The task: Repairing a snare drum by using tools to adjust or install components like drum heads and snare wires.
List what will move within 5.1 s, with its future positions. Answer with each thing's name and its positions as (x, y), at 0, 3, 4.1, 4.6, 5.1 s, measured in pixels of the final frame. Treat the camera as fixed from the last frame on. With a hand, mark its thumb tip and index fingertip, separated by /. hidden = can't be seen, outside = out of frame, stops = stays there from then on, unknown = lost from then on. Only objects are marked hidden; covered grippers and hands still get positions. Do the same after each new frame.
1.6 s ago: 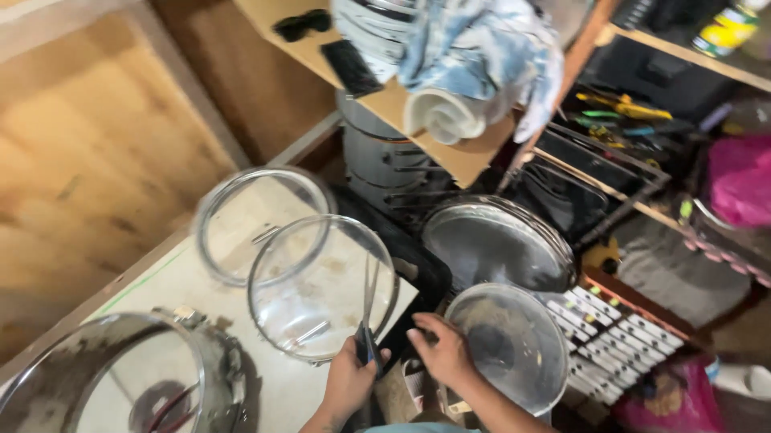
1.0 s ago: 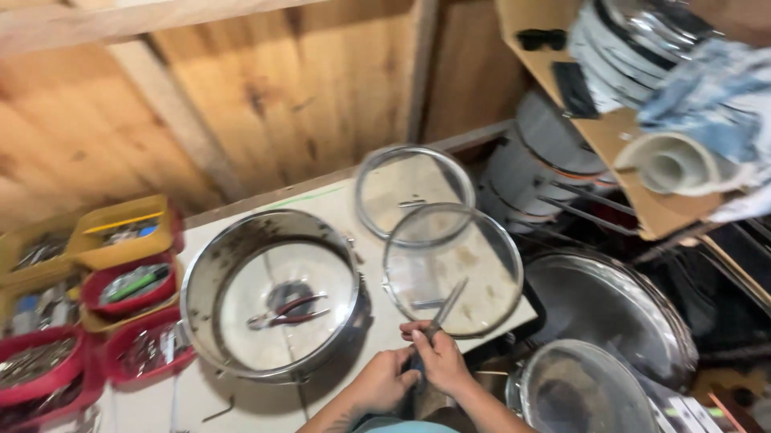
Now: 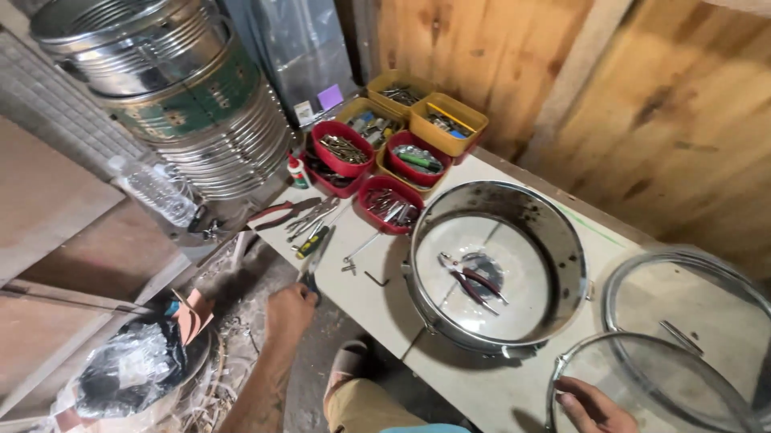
dark-handled scissors: (310, 269) (312, 233) stops
thin translucent plastic strip: hidden (519, 272) (422, 337) (414, 341) (400, 351)
left hand: (313, 294)/(310, 294) (264, 329)/(262, 321) (407, 352)/(414, 342) (396, 354)/(404, 344) (389, 360)/(409, 334)
right hand: (564, 397)/(560, 384) (505, 275)/(507, 271) (417, 357)/(411, 342) (405, 349)/(399, 348) (394, 359)/(396, 372)

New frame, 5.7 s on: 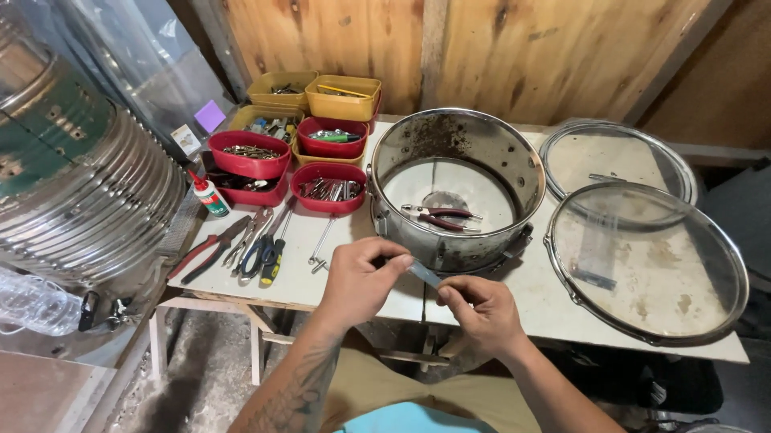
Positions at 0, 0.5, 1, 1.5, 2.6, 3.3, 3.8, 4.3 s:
thin translucent plastic strip: (424, 274) (410, 305) (415, 325) (407, 353) (470, 351) (497, 355) (477, 362) (460, 360)
left hand: (408, 259)/(409, 258) (383, 316)/(383, 320) (388, 340)/(385, 340) (377, 372)/(375, 374) (440, 364)/(436, 366) (488, 361)/(479, 370) (467, 370)/(457, 372) (454, 364)/(443, 373)
right hand: (441, 290)/(437, 297) (437, 297)/(440, 301) (446, 314)/(448, 315) (432, 341)/(434, 337) (500, 347)/(500, 353) (508, 353)/(507, 360) (488, 361)/(490, 365) (468, 357)/(473, 361)

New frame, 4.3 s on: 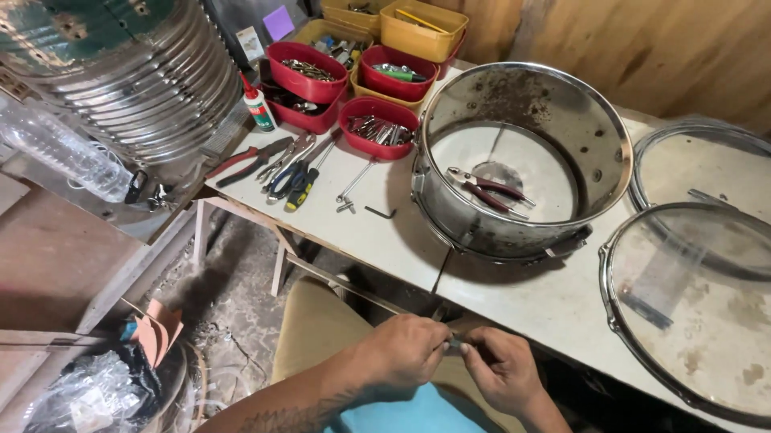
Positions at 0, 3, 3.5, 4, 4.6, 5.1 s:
right hand: (464, 344)/(468, 349) (605, 317)/(611, 326) (609, 335)/(616, 345) (595, 345)/(601, 350) (628, 327)/(642, 332) (620, 352)/(627, 353)

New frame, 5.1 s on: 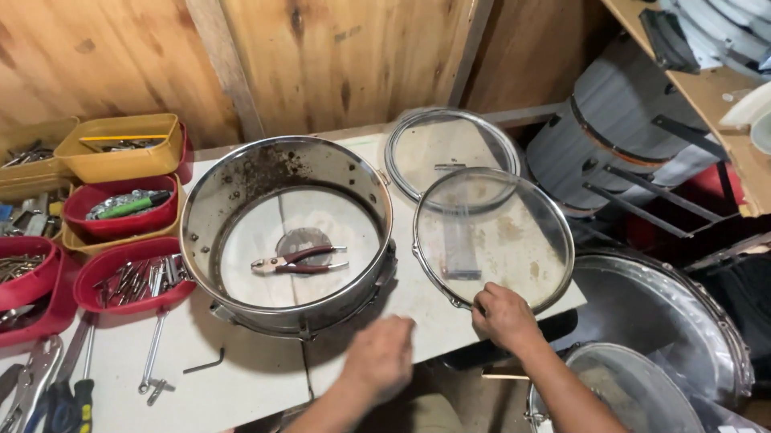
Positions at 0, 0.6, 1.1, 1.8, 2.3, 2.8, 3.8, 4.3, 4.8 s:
clear drum head with lugged metal hoop: (494, 243) (496, 240) (498, 241) (496, 243) (499, 235) (517, 203) (623, 157) (536, 200) (488, 226)
snare wires with metal end plates: (455, 223) (455, 223) (455, 223) (455, 223) (455, 223) (451, 231) (449, 210) (434, 265) (373, 304)
left hand: (404, 341)/(409, 330) (438, 307)/(430, 311) (431, 293)/(424, 297) (441, 283)/(429, 280) (431, 294)/(429, 289) (455, 302)/(446, 278) (448, 254)/(445, 241) (417, 348)/(417, 331) (352, 396)/(348, 374)
right hand: (475, 310)/(479, 306) (480, 307)/(483, 305) (477, 317)/(479, 295) (555, 250)/(569, 255) (574, 238)/(582, 229) (595, 198)/(612, 187) (722, 198)/(739, 177) (605, 230)/(622, 220) (541, 253)/(550, 253)

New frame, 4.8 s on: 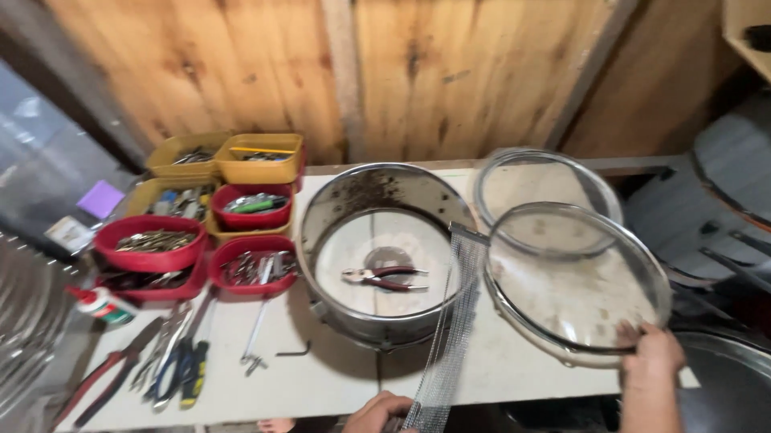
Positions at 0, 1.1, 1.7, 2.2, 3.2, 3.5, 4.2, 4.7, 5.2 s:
thin translucent plastic strip: hidden outside (233, 399) hidden hidden (308, 325) (299, 311) (305, 321) (307, 324)
snare wires with metal end plates: (449, 337) (239, 335) (294, 336) (363, 282) (402, 249) (399, 245) stops
metal snare drum shell: (388, 255) (395, 252) (399, 265) stops
left hand: (421, 426)/(418, 402) (244, 432)/(244, 406) (275, 401)/(291, 374) (331, 322)/(340, 307) (295, 311)/(321, 305) (306, 323)/(319, 316) (300, 319)/(299, 298) (298, 326)/(301, 314) (296, 333)/(299, 321)
right hand: (639, 320)/(652, 321) (362, 332)/(373, 301) (400, 334)/(408, 336) (375, 287)/(356, 301) (363, 291)/(370, 276) (360, 292)/(366, 278) stops

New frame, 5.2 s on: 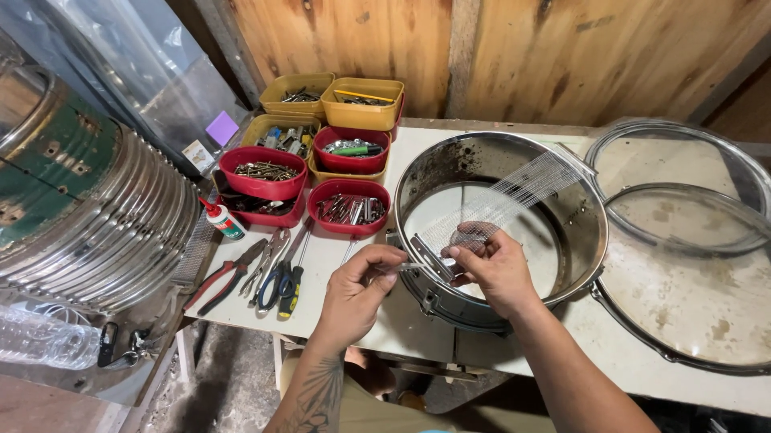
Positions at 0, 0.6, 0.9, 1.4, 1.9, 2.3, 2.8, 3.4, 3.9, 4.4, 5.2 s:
thin translucent plastic strip: (407, 266) (408, 267) (409, 272) (410, 269) (409, 258) (411, 258) (416, 258) (437, 263) (438, 261) (438, 266) (480, 305)
snare wires with metal end plates: (508, 202) (508, 201) (508, 200) (508, 200) (509, 198) (507, 203) (514, 205) (507, 213) (482, 223) (511, 213) (574, 241)
left hand: (396, 272)/(401, 262) (399, 274)/(405, 259) (404, 282)/(412, 270) (395, 281)/(407, 274) (396, 264)/(413, 256) (395, 263)/(415, 255) (430, 267)/(430, 233) (443, 264)/(436, 254) (446, 272)/(438, 269) (428, 270)/(422, 261) (464, 316)/(466, 312)
right hand: (455, 249)/(462, 236) (454, 249)/(460, 234) (453, 249)/(459, 235) (453, 250)/(459, 235) (454, 252)/(460, 236) (452, 253)/(458, 237) (461, 247)/(464, 232) (474, 247)/(472, 233) (476, 252)/(470, 241) (477, 250)/(481, 236) (525, 282)/(528, 271)

